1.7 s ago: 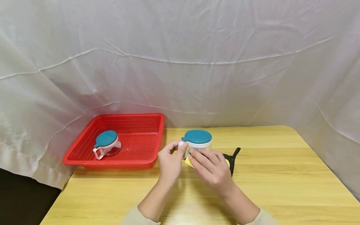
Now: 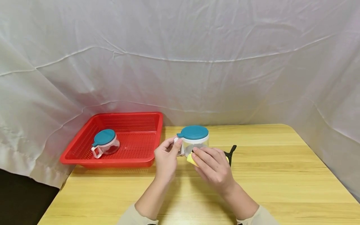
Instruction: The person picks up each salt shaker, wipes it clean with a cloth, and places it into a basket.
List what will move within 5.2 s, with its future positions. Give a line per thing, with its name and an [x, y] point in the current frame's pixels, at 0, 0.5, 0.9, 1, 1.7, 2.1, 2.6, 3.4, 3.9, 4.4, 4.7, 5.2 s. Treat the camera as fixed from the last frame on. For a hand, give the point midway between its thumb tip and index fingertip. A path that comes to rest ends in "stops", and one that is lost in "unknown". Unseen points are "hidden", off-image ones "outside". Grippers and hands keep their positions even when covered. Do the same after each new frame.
yellow cloth with black trim: [212, 159] [206, 155] [203, 160] [201, 162] [205, 157] [202, 159] [200, 160] [210, 155] [212, 153] [214, 157] [210, 157] [209, 160]
right hand: [194, 159] [202, 152] [197, 157] [196, 158] [202, 154] [198, 157] [197, 157] [205, 150] [207, 148] [207, 146] [203, 149] [204, 150]

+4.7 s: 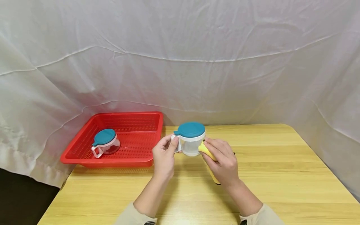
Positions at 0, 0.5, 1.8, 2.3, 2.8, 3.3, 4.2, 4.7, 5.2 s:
clear salt shaker with teal lid: [191, 138] [193, 139] [201, 146] [200, 146] [201, 150] [196, 150] [203, 168] [204, 172] [203, 177]
yellow cloth with black trim: [210, 157] [209, 159] [216, 168] [217, 167] [222, 163] [219, 163] [224, 177] [229, 174] [227, 182]
left hand: [179, 136] [181, 137] [188, 141] [187, 141] [187, 142] [181, 139] [189, 153] [191, 157] [192, 159]
right hand: [204, 148] [204, 149] [218, 138] [218, 137] [219, 143] [215, 147] [212, 145] [214, 146] [207, 153]

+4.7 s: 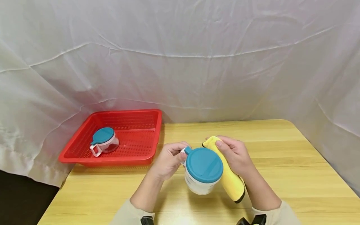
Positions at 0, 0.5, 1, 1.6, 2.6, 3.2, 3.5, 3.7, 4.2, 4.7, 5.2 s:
clear salt shaker with teal lid: [202, 170] [202, 174] [203, 166] [202, 162] [199, 157] [202, 165] [201, 162] [198, 155] [196, 146] [196, 146] [198, 148]
yellow cloth with black trim: [228, 171] [226, 179] [227, 167] [214, 155] [209, 152] [223, 170] [226, 167] [222, 164] [205, 150] [202, 153] [216, 158]
left hand: [189, 155] [190, 157] [190, 152] [195, 149] [194, 146] [195, 152] [190, 147] [187, 142] [190, 140] [190, 141] [185, 138]
right hand: [213, 143] [206, 151] [218, 139] [206, 150] [202, 148] [205, 149] [210, 143] [210, 140] [201, 146] [198, 148] [214, 140]

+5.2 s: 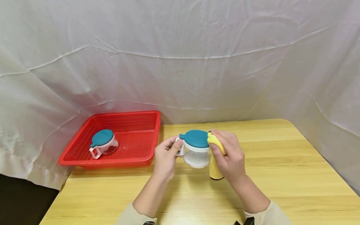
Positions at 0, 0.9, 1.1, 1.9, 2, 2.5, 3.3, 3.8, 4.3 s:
clear salt shaker with teal lid: [197, 148] [202, 154] [201, 154] [198, 146] [197, 146] [198, 142] [192, 138] [195, 141] [197, 141]
yellow cloth with black trim: [214, 157] [221, 161] [220, 160] [213, 149] [215, 147] [221, 152] [203, 156] [204, 158] [200, 162]
left hand: [183, 139] [189, 145] [189, 144] [188, 142] [187, 142] [184, 139] [181, 137] [184, 138] [187, 141]
right hand: [212, 140] [217, 135] [216, 136] [208, 144] [211, 142] [214, 139] [199, 155] [200, 155] [196, 158]

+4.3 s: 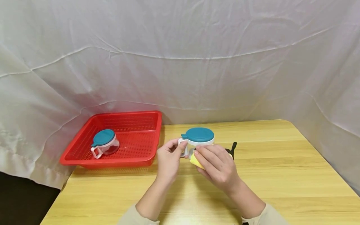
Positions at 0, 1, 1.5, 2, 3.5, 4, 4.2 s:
clear salt shaker with teal lid: [198, 141] [196, 142] [195, 141] [191, 140] [192, 139] [182, 134] [177, 132]
yellow cloth with black trim: [201, 162] [205, 158] [209, 161] [207, 155] [236, 168] stops
left hand: [188, 141] [186, 140] [184, 140] [179, 136] [179, 136] [171, 132] [167, 131]
right hand: [197, 159] [200, 156] [192, 160] [204, 151] [221, 146] [219, 148] [219, 149]

